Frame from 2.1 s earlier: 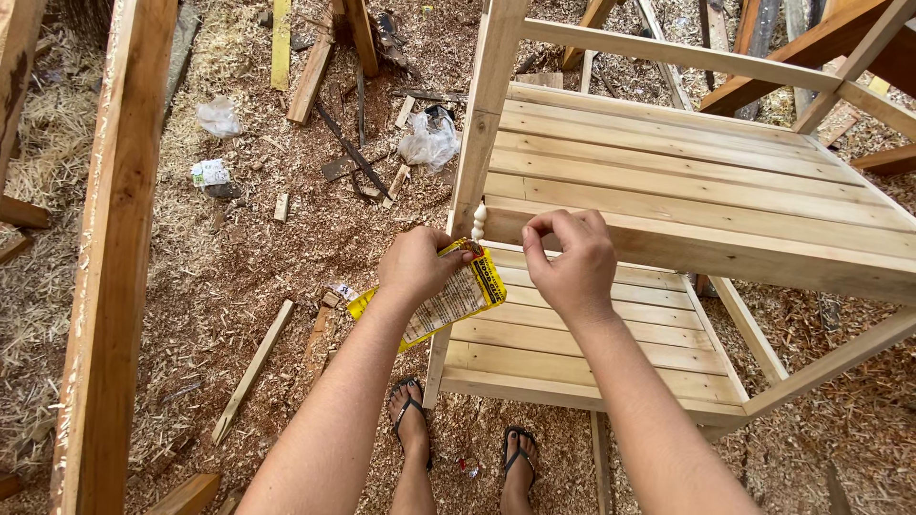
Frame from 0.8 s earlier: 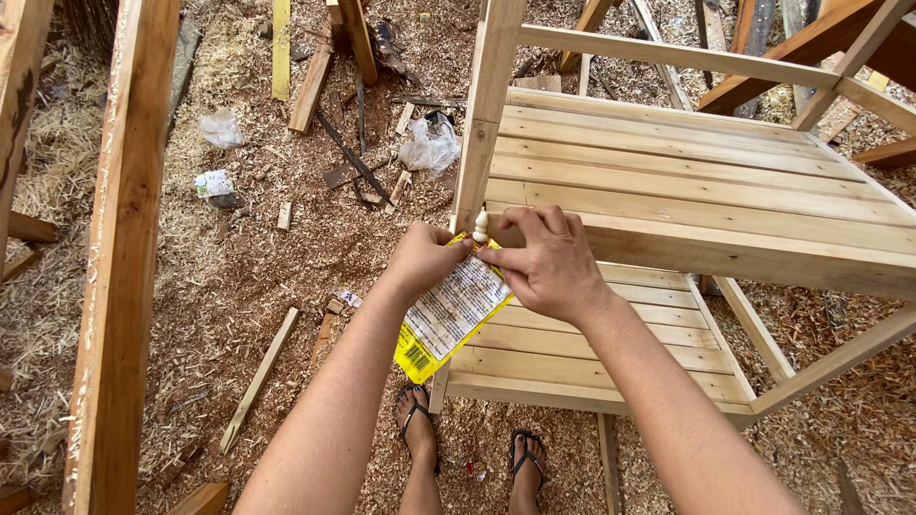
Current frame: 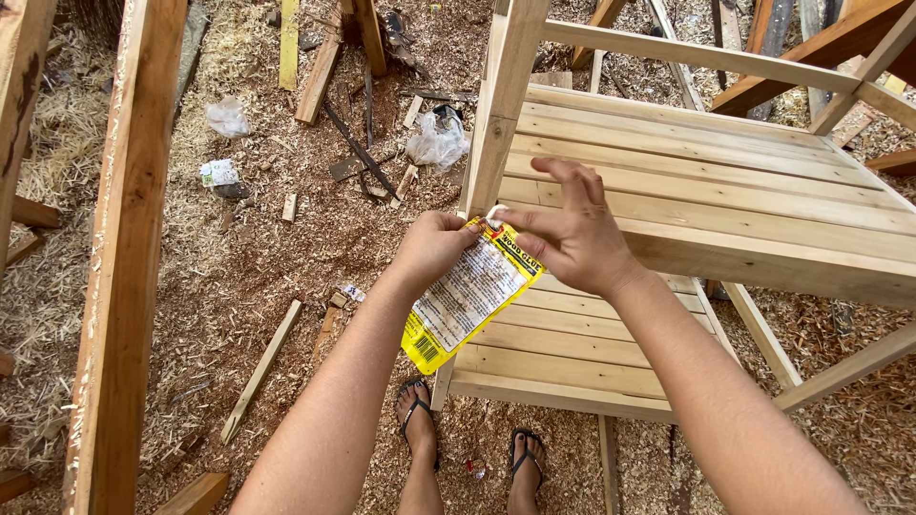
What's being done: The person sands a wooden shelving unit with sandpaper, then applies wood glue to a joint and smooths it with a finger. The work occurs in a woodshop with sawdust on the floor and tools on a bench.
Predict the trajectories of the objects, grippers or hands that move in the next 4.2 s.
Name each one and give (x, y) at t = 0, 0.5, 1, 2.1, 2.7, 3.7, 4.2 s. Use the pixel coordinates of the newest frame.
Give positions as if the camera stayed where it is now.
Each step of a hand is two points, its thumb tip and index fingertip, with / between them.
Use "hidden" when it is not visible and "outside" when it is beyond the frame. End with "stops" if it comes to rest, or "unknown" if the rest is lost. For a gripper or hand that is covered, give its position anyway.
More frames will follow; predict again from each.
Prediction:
left hand: (482, 229)/(484, 239) (481, 242)/(475, 240) (479, 248)/(477, 245) (478, 258)/(473, 252) (486, 257)/(476, 250) (467, 247)/(462, 245) (467, 250)/(463, 247)
right hand: (518, 240)/(503, 219) (528, 216)/(503, 200) (518, 221)/(496, 197) (531, 230)/(507, 199) (517, 224)/(496, 199) (530, 238)/(514, 196) (523, 225)/(511, 180)

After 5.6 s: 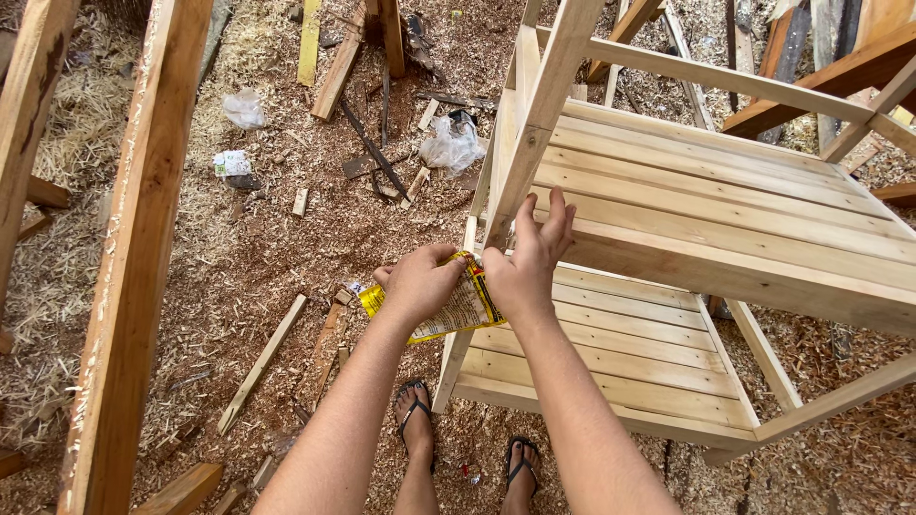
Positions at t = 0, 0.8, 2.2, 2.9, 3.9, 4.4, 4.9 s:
yellow wood glue pouch: (454, 303) (465, 311) (474, 307) stops
left hand: (464, 262)/(461, 255) (472, 270)/(466, 264) (490, 266)/(482, 260) stops
right hand: (497, 250)/(531, 195) (555, 279)/(548, 221) (556, 233)/(534, 207) (564, 227)/(533, 205) (539, 242)/(524, 215) (558, 250)/(533, 212) (541, 242)/(527, 212)

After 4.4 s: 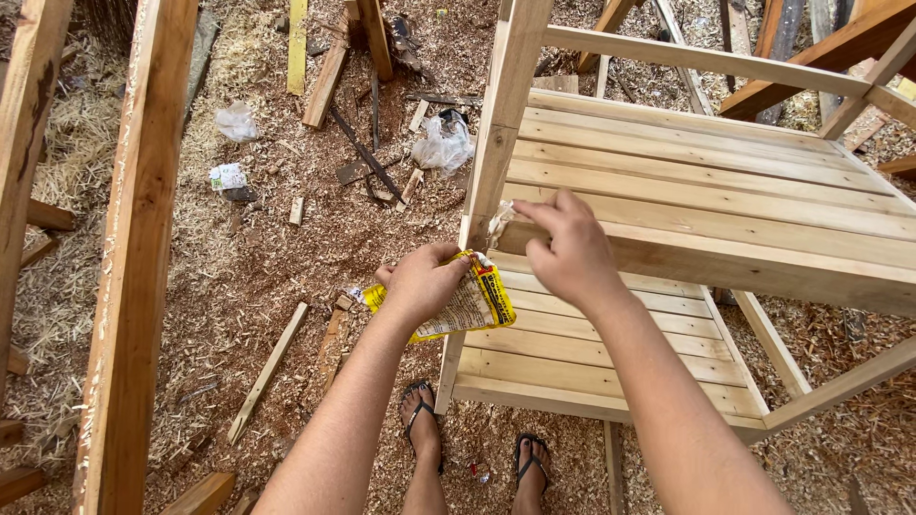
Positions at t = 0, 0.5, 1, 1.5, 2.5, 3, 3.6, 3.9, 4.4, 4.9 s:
left hand: (469, 260)/(465, 256) (472, 261)/(468, 258) (474, 260)/(466, 257) (469, 262)/(464, 260) (463, 274)/(455, 266) (464, 268)/(459, 264) (456, 270)/(463, 263) (444, 273)/(455, 265) stops
right hand: (542, 244)/(515, 207) (525, 237)/(511, 207) (522, 242)/(511, 213) (529, 260)/(505, 210) (532, 274)/(490, 248) (533, 256)/(500, 234) (539, 256)/(498, 221) (538, 257)/(495, 224) (533, 274)/(489, 248) (534, 255)/(504, 224)

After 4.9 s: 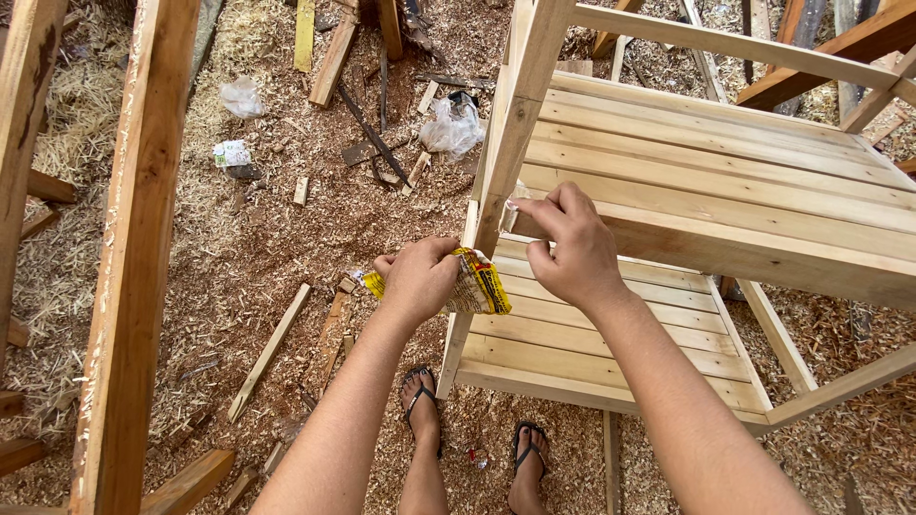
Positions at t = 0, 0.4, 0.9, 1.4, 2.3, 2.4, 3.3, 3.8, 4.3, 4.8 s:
yellow wood glue pouch: (462, 285) (461, 283) (463, 284) (485, 290) outside outside outside outside outside outside
left hand: (451, 259)/(462, 253) (451, 257)/(462, 248) (449, 258)/(461, 256) (470, 257)/(481, 253) (874, 340)/(859, 329) outside outside outside outside outside
right hand: (547, 241)/(517, 208) (537, 245)/(505, 215) (533, 262)/(499, 234) (566, 263)/(561, 214) outside outside outside outside outside outside

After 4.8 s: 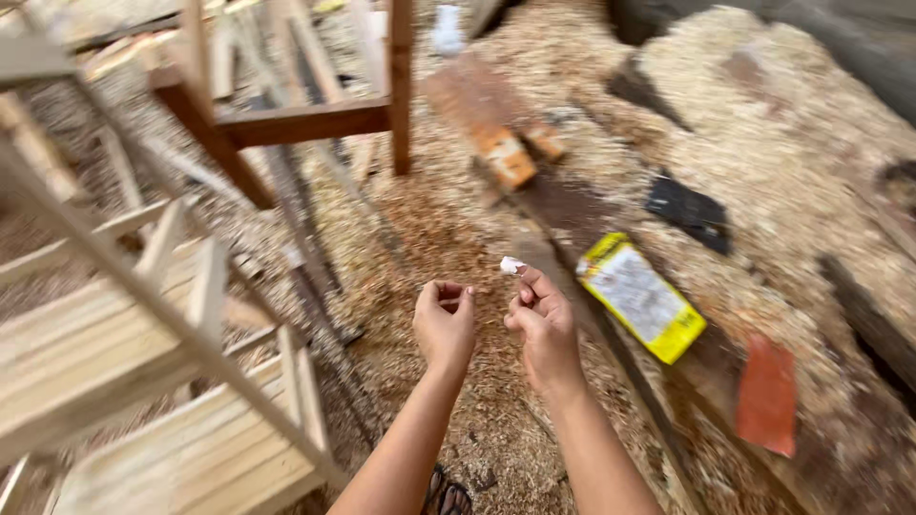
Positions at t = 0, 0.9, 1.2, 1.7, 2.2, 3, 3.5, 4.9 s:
left hand: (470, 287)/(458, 295) (185, 361)/(161, 347) (197, 357)/(170, 324) (195, 347)/(181, 323) stops
right hand: (515, 306)/(511, 271) (244, 355)/(229, 328) (241, 358)/(228, 325) (256, 350)/(236, 315) (269, 362)/(244, 322) (271, 352)/(232, 320) (274, 357)/(238, 327) (269, 364)/(249, 327)

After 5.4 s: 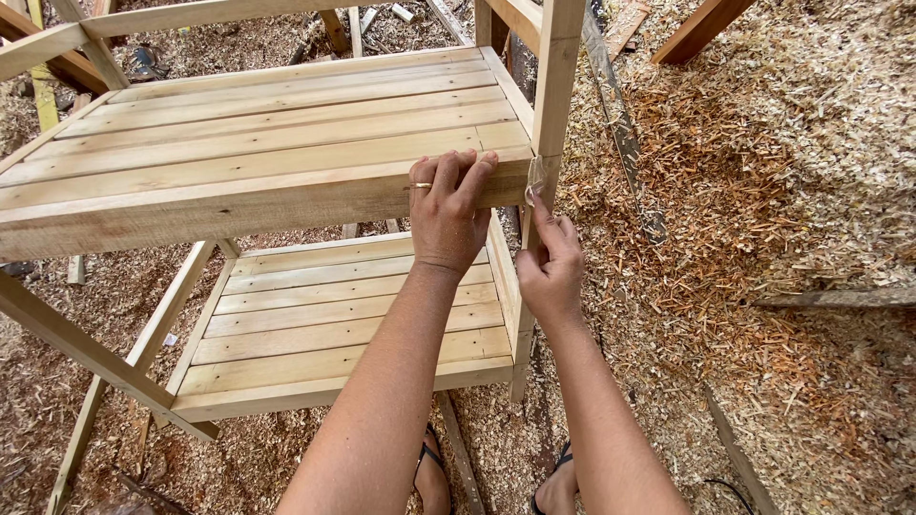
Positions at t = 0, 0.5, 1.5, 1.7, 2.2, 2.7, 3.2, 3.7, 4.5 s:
right hand: (533, 254)/(536, 191) (538, 253)/(541, 193) (536, 259)/(538, 200) (537, 264)/(534, 207) (538, 261)/(539, 208) (548, 215)/(538, 158) (549, 239)/(535, 178) (547, 256)/(532, 207) (547, 188)/(549, 140)

